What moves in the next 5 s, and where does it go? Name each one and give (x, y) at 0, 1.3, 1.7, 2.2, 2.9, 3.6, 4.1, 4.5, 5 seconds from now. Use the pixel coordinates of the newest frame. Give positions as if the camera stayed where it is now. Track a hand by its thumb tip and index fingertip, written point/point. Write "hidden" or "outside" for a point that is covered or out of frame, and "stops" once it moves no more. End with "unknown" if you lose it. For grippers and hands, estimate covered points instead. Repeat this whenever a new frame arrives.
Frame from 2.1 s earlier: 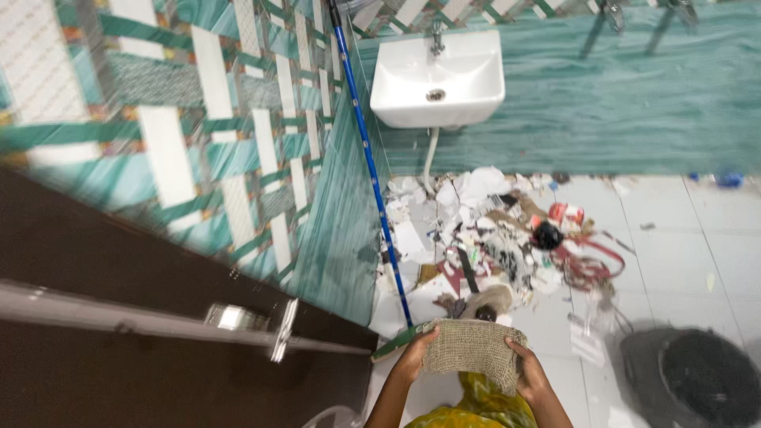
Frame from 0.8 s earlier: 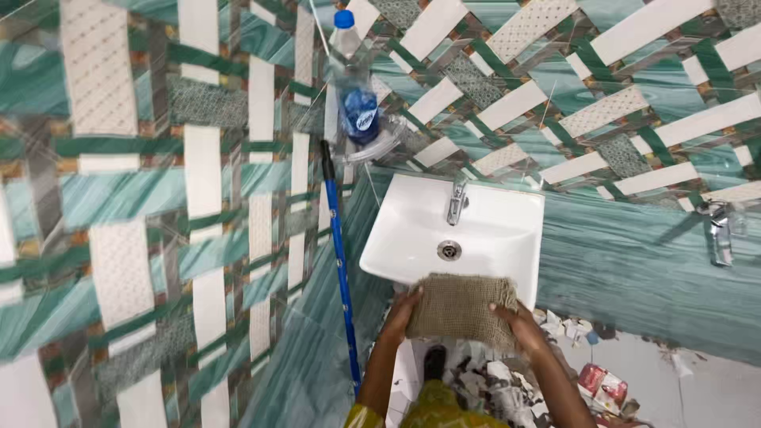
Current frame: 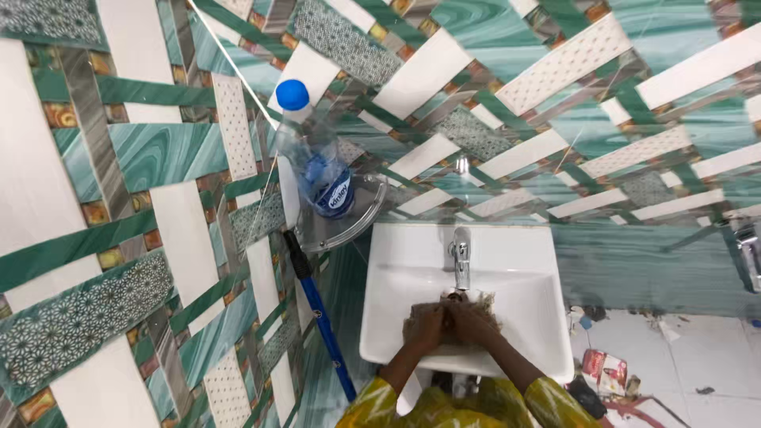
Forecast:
brown burlap cloth: (452, 322) (509, 278) (429, 264) (402, 220) (412, 176) (424, 181) (402, 229) (407, 249) (499, 294)
left hand: (448, 323)/(446, 312) (445, 272)/(442, 258) (428, 274)/(425, 259) (390, 219)/(383, 199) (431, 178)/(428, 156) (407, 175)/(403, 163) (390, 244)/(382, 236) (403, 255)/(382, 233) (495, 299)/(492, 289)
right hand: (442, 322)/(441, 298) (484, 286)/(483, 269) (427, 283)/(422, 258) (386, 247)/(388, 211) (429, 191)/(428, 163) (400, 212)/(400, 170) (388, 256)/(371, 223) (402, 275)/(388, 249) (496, 291)/(492, 285)

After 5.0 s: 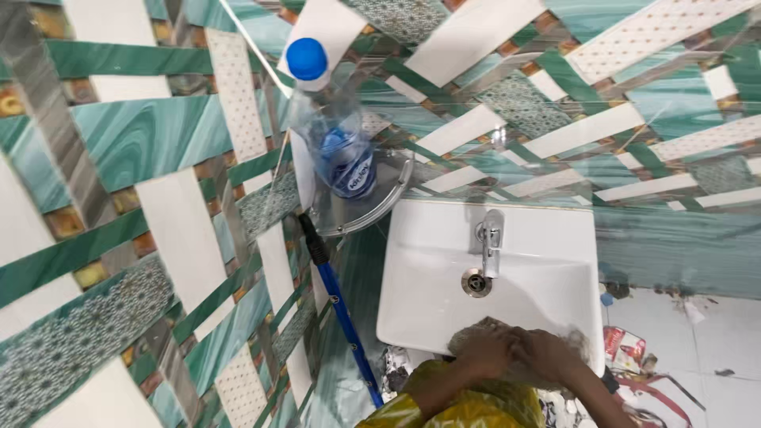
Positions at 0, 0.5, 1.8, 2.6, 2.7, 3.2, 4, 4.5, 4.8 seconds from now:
brown burlap cloth: (517, 347) (451, 331) (466, 318) (427, 307) (420, 304) (415, 256) (419, 214) (454, 229) (470, 237)
left hand: (512, 352)/(508, 335) (455, 352)/(439, 313) (471, 331)/(453, 300) (423, 315)/(409, 286) (414, 316)/(400, 290) (398, 257)/(384, 243) (433, 218)/(428, 195) (474, 255)/(467, 226) (504, 266)/(496, 237)
right hand: (515, 347)/(508, 335) (447, 340)/(446, 312) (459, 326)/(451, 306) (415, 318)/(411, 287) (408, 322)/(403, 287) (384, 261)/(379, 241) (423, 223)/(433, 198) (464, 262)/(474, 236) (491, 274)/(498, 253)

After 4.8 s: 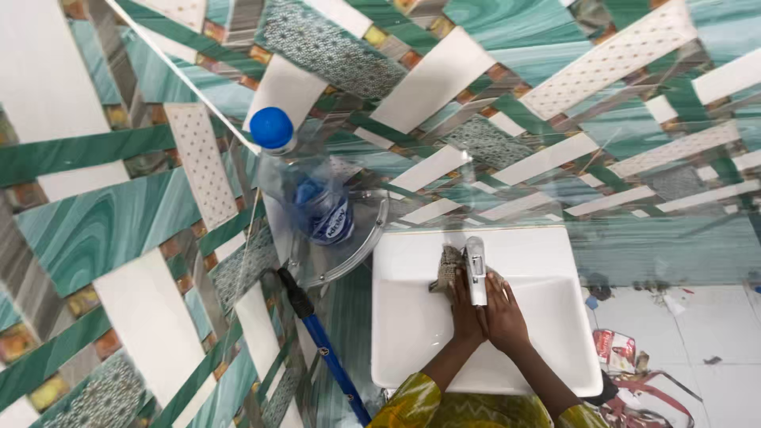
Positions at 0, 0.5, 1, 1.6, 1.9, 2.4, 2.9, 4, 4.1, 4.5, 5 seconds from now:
brown burlap cloth: (453, 272) (525, 247) (550, 271) (519, 286) (501, 302) (450, 299) (403, 301) (502, 349) (452, 346) (466, 342) (503, 319)
left hand: (490, 298)/(478, 270) (539, 266)/(537, 236) (578, 299)/(589, 269) (518, 308)/(536, 281) (503, 311)/(514, 294) (471, 320)/(468, 294) (427, 316)/(412, 289) (478, 353)/(482, 346) (434, 356)/(440, 352) (455, 357)/(446, 346) (495, 333)/(488, 306)
right hand: (479, 307)/(483, 284) (529, 265)/(546, 241) (558, 298)/(584, 278) (511, 307)/(538, 289) (487, 316)/(510, 296) (452, 316)/(467, 291) (417, 312)/(411, 288) (490, 353)/(482, 337) (440, 350)/(431, 338) (455, 355)/(448, 339) (499, 335)/(495, 306)

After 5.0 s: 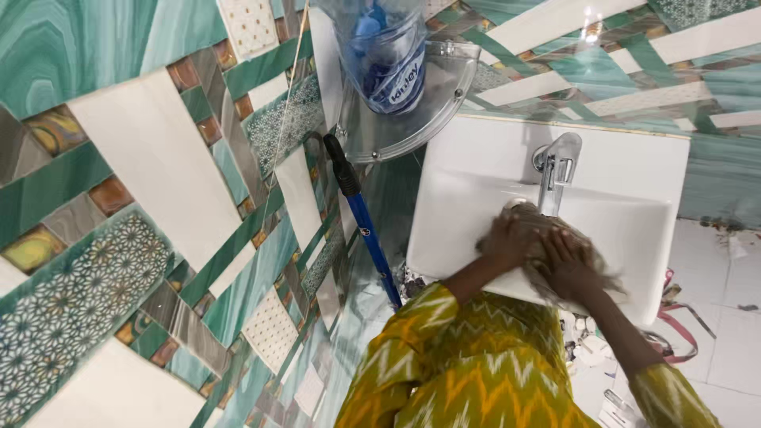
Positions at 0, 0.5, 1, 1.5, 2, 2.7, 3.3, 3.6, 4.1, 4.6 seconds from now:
brown burlap cloth: (545, 250) (433, 207) (431, 193) (492, 133) (426, 149) (424, 245) (593, 309) (537, 296) (486, 235) (622, 257)
left hand: (531, 262)/(532, 232) (426, 217)/(414, 195) (418, 185)/(408, 169) (496, 149)/(504, 128) (416, 161)/(412, 148) (404, 267)/(399, 259) (574, 316)/(580, 304) (505, 293)/(510, 283) (470, 259)/(469, 228) (610, 286)/(623, 247)
right hand: (534, 264)/(540, 235) (427, 229)/(429, 194) (416, 186)/(413, 163) (490, 156)/(512, 127) (418, 163)/(418, 142) (407, 279)/(395, 266) (565, 327)/(569, 300) (506, 309)/(504, 281) (467, 266)/(474, 233) (608, 297)/(622, 262)

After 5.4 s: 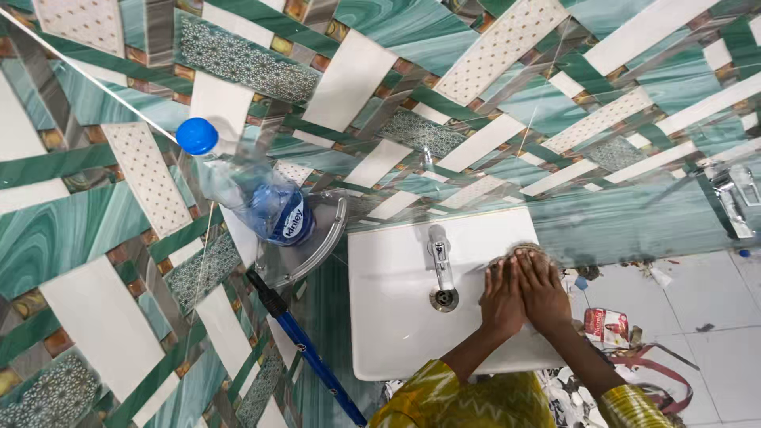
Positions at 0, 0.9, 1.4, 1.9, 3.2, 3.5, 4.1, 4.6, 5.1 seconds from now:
brown burlap cloth: (521, 266) (500, 236) (525, 266) (554, 306) (494, 352) (442, 350) (522, 301) (414, 297) (379, 331)
left hand: (522, 296)/(511, 260) (496, 242)/(482, 218) (527, 225)/(532, 211) (574, 306)/(566, 295) (452, 351)/(452, 341) (413, 353)/(401, 343) (521, 320)/(512, 290) (414, 312)/(402, 286) (369, 349)/(343, 337)
right hand: (526, 291)/(516, 261) (498, 247)/(489, 222) (519, 220)/(529, 201) (547, 288)/(538, 285) (459, 351)/(463, 347) (427, 362)/(421, 347) (510, 329)/(506, 298) (406, 333)/(394, 304) (370, 375)/(352, 339)

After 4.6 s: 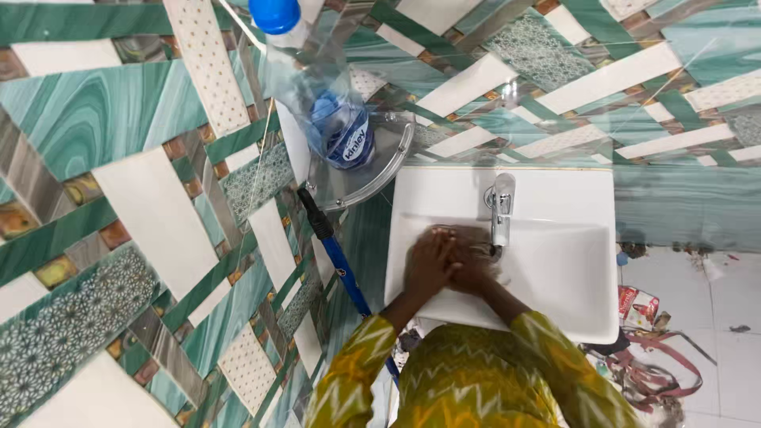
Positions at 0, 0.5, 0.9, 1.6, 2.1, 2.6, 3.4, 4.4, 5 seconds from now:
brown burlap cloth: (459, 250) (418, 274) (416, 243) (450, 259) (511, 264) (557, 265) (584, 263) (583, 313) (477, 313)
left hand: (457, 264)/(450, 236) (408, 290)/(383, 272) (409, 247)/(389, 226) (475, 266)/(466, 236) (530, 282)/(519, 246) (580, 290)/(571, 250) (633, 317)/(644, 291) (628, 378)/(639, 327) (502, 324)/(483, 301)
right hand: (441, 282)/(435, 251) (400, 313)/(388, 276) (400, 278)/(390, 238) (461, 276)/(462, 249) (516, 287)/(520, 255) (570, 290)/(574, 255) (589, 306)/(614, 281) (593, 361)/(618, 329) (474, 335)/(485, 307)

